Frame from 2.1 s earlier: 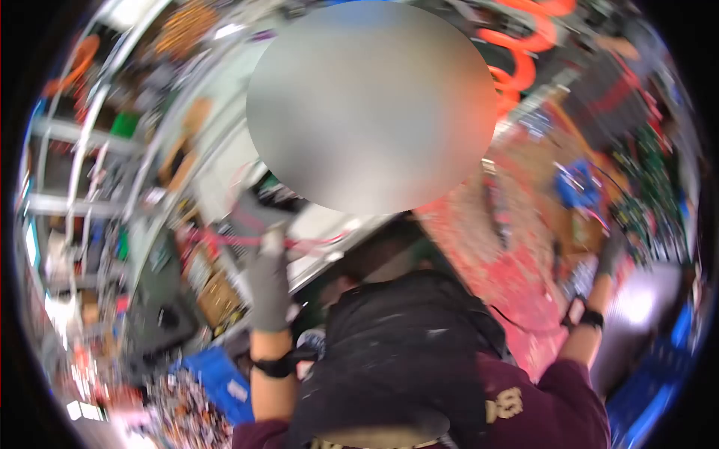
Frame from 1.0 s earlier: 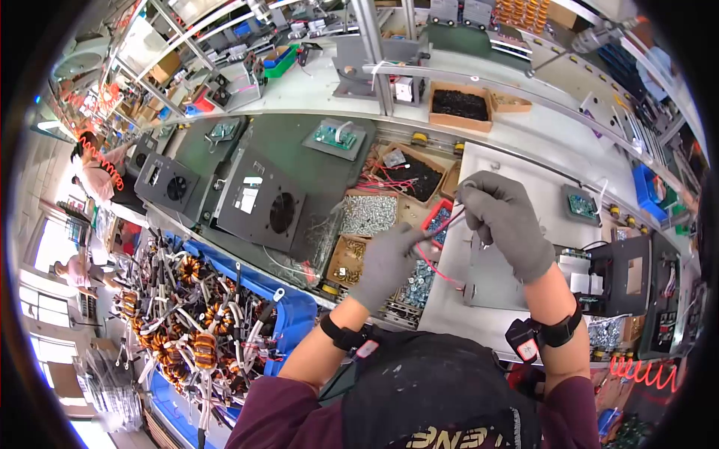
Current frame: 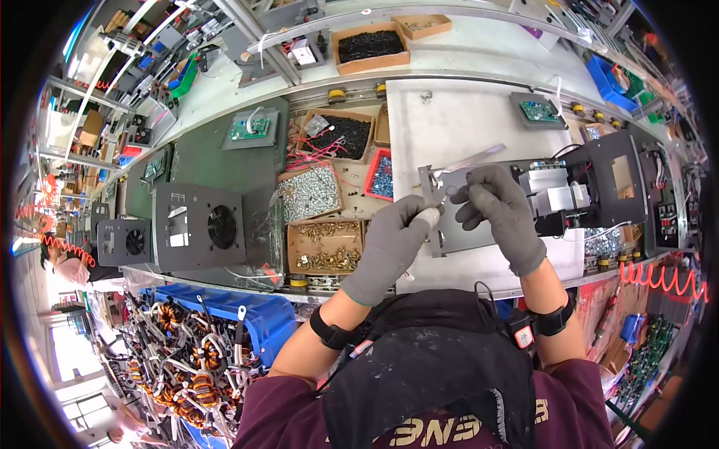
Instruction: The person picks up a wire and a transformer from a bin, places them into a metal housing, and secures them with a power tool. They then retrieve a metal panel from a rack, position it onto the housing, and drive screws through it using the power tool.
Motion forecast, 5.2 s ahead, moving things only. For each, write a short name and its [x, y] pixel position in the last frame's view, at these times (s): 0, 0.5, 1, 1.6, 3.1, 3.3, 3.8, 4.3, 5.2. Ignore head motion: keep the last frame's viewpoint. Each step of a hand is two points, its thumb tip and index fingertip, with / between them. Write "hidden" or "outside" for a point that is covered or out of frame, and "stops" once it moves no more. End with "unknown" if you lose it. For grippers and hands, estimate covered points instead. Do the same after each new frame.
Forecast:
red and black wire with white connector: [431, 216] [435, 245] [384, 275] [340, 299] [370, 292] [364, 289] [366, 253] [404, 237] [414, 264]
copper toroidal transformer with white leads: hidden hidden hidden [171, 404] [206, 383] [204, 387] [189, 366] [189, 204] [289, 171]
copper toroidal transformer with white leads: hidden hidden hidden hidden [203, 355] [203, 355] [221, 318] [263, 284] [246, 243]
left hand: [430, 213]/[435, 211] [451, 219]/[461, 237] [414, 226]/[427, 231] [220, 391]/[202, 376] [214, 384]/[208, 391] [214, 381]/[203, 387] [189, 365]/[191, 372] [177, 198]/[188, 206] [283, 171]/[293, 177]
right hand: [475, 189]/[466, 181] [483, 209]/[457, 197] [451, 207]/[441, 198] [373, 255]/[360, 249] [418, 231]/[405, 223] [417, 233]/[404, 222] [413, 215]/[400, 205] [451, 200]/[442, 188] [473, 237]/[476, 223]

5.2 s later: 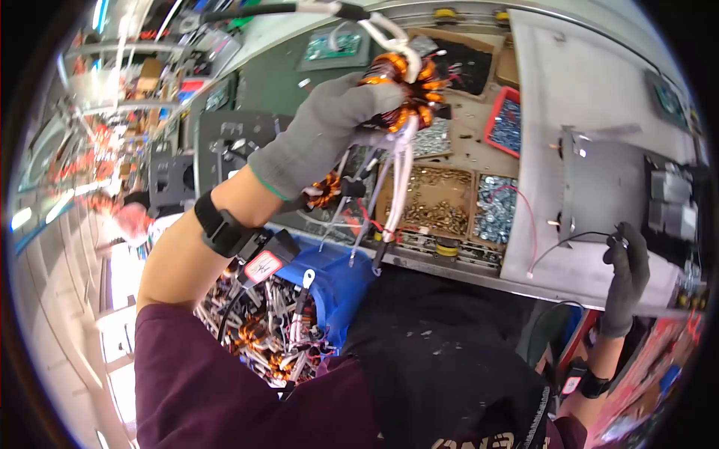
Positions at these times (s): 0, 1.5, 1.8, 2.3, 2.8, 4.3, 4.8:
red and black wire with white connector: [541, 254] [598, 284] [588, 253] [538, 271] [572, 264] [544, 247] [554, 273]
copper toroidal transformer with white leads: [404, 92] [613, 174] [624, 177] stops
left hand: [396, 90]/[408, 103] [635, 179]/[628, 174] [625, 211]/[622, 183] [492, 347]/[491, 338] [424, 300]/[424, 303] outside [238, 374]/[251, 380]
right hand: [618, 244]/[621, 225] [628, 270]/[629, 259] [613, 254]/[615, 243] [610, 246]/[617, 233] [622, 246]/[629, 229] [612, 239]/[613, 226] [614, 277]/[617, 269]

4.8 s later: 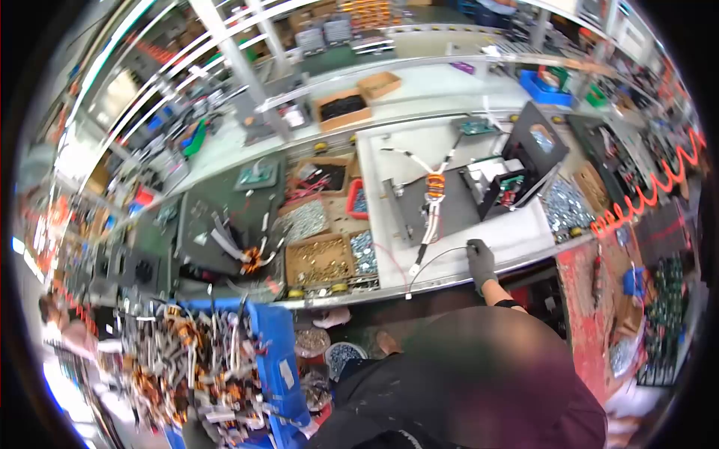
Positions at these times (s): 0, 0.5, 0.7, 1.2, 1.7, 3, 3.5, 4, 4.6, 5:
red and black wire with white connector: [421, 269] [454, 241] [448, 205] [428, 124] [440, 144] [399, 195] [303, 103] [341, 94] hidden hidden
copper toroidal transformer with white leads: [435, 187] [435, 187] [435, 187] [435, 187] [435, 187] [173, 91] [191, 144] [229, 121] [274, 115] [355, 147]
left hand: [185, 414]/[198, 422] [213, 273]/[211, 273] [398, 245]/[392, 218] [396, 140]/[395, 125] [430, 147]/[422, 149] [172, 83]/[171, 77] [160, 143]/[182, 124] [198, 104]/[221, 97] [252, 109]/[274, 114] [366, 129]/[365, 120]
right hand: [468, 246]/[468, 241] [443, 255]/[436, 251] [434, 234]/[425, 225] [455, 179]/[452, 170] [467, 197]/[466, 188] [435, 197]/[439, 194] [340, 106]/[334, 112] [378, 112]/[367, 121] [387, 94]/[384, 96] [406, 206]/[414, 213]

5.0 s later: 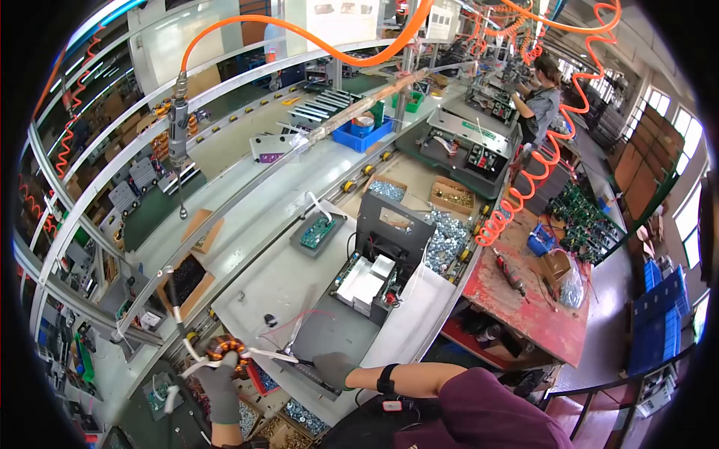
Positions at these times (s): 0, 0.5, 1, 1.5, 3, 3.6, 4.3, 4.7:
red and black wire with white connector: hidden hidden [400, 400] [402, 388] [359, 392] stops
copper toroidal transformer with white leads: [228, 356] [278, 379] [289, 385] [290, 418] [287, 405] [385, 326] [372, 334] [373, 330]
left hand: [230, 356]/[221, 344] [281, 380]/[273, 368] [297, 389]/[275, 374] [298, 416]/[273, 405] [301, 414]/[279, 393] [337, 340]/[331, 324] [359, 331]/[361, 321] [368, 328]/[369, 322]
right hand: [310, 371]/[320, 367] [362, 391]/[359, 386] [374, 387]/[361, 387] [367, 389]/[370, 390] [343, 365]/[337, 350] [362, 353]/[371, 358] [376, 343]/[387, 336] [418, 351]/[419, 344]

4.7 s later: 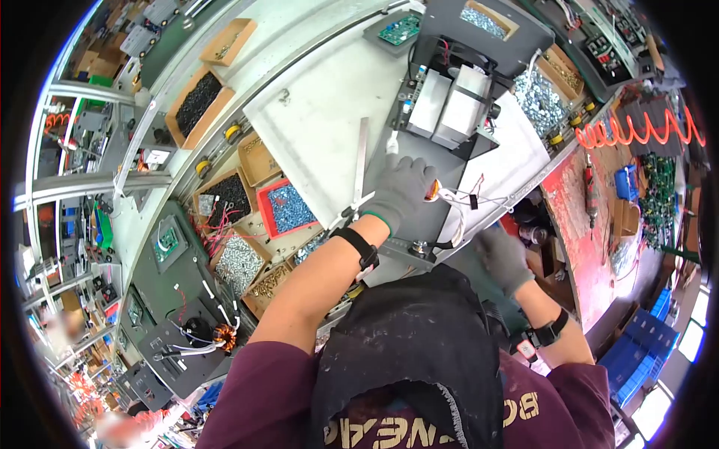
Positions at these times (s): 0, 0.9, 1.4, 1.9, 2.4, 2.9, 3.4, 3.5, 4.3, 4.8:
copper toroidal transformer with white leads: [428, 189] [429, 185] [412, 201] [397, 183] stops
dark metal housing with circuit board: [446, 118] [453, 115] [415, 121] [402, 130] [378, 149] [389, 136] [394, 131] [394, 129] [418, 118] [418, 118]
dark green pallet tray: [174, 286] [174, 286] [174, 286] [174, 286] [214, 261] [203, 265] [188, 265] stops
left hand: [423, 184]/[426, 175] [422, 181]/[423, 174] [397, 196]/[391, 180] [333, 239]/[323, 222] [314, 261]/[314, 246] [297, 271]/[297, 258] [264, 222]/[259, 217] [256, 225]/[253, 221] [245, 224]/[244, 222] [278, 260]/[272, 251]
right hand: [473, 240]/[478, 230] [489, 94]/[483, 88] [431, 35]/[435, 33] [438, 50]/[432, 27] [402, 253]/[396, 244] [400, 232]/[398, 224] [401, 221]/[395, 212] [400, 220]/[395, 211] [570, 202]/[571, 188] [592, 193]/[584, 187]

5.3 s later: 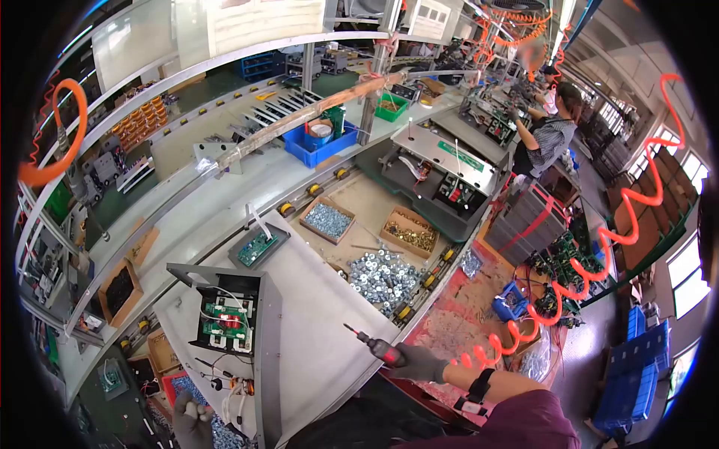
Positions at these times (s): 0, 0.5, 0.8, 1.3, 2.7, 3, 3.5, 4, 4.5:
red pneumatic screwdriver: [384, 351] outside outside outside [296, 404] [298, 400] [302, 398] [283, 406] [232, 448]
left hand: [188, 404]/[190, 396] [182, 402]/[201, 403] [183, 414]/[203, 419] [191, 415]/[211, 418] [243, 386]/[243, 375] [249, 388]/[248, 377] [248, 386]/[248, 377] [201, 394]/[209, 387] [200, 414]/[220, 418]
right hand: [390, 375]/[395, 357] outside/[269, 439] outside outside [315, 427]/[317, 399] [318, 419]/[318, 391] [322, 410]/[321, 385] [297, 425]/[315, 400] outside/[271, 442]

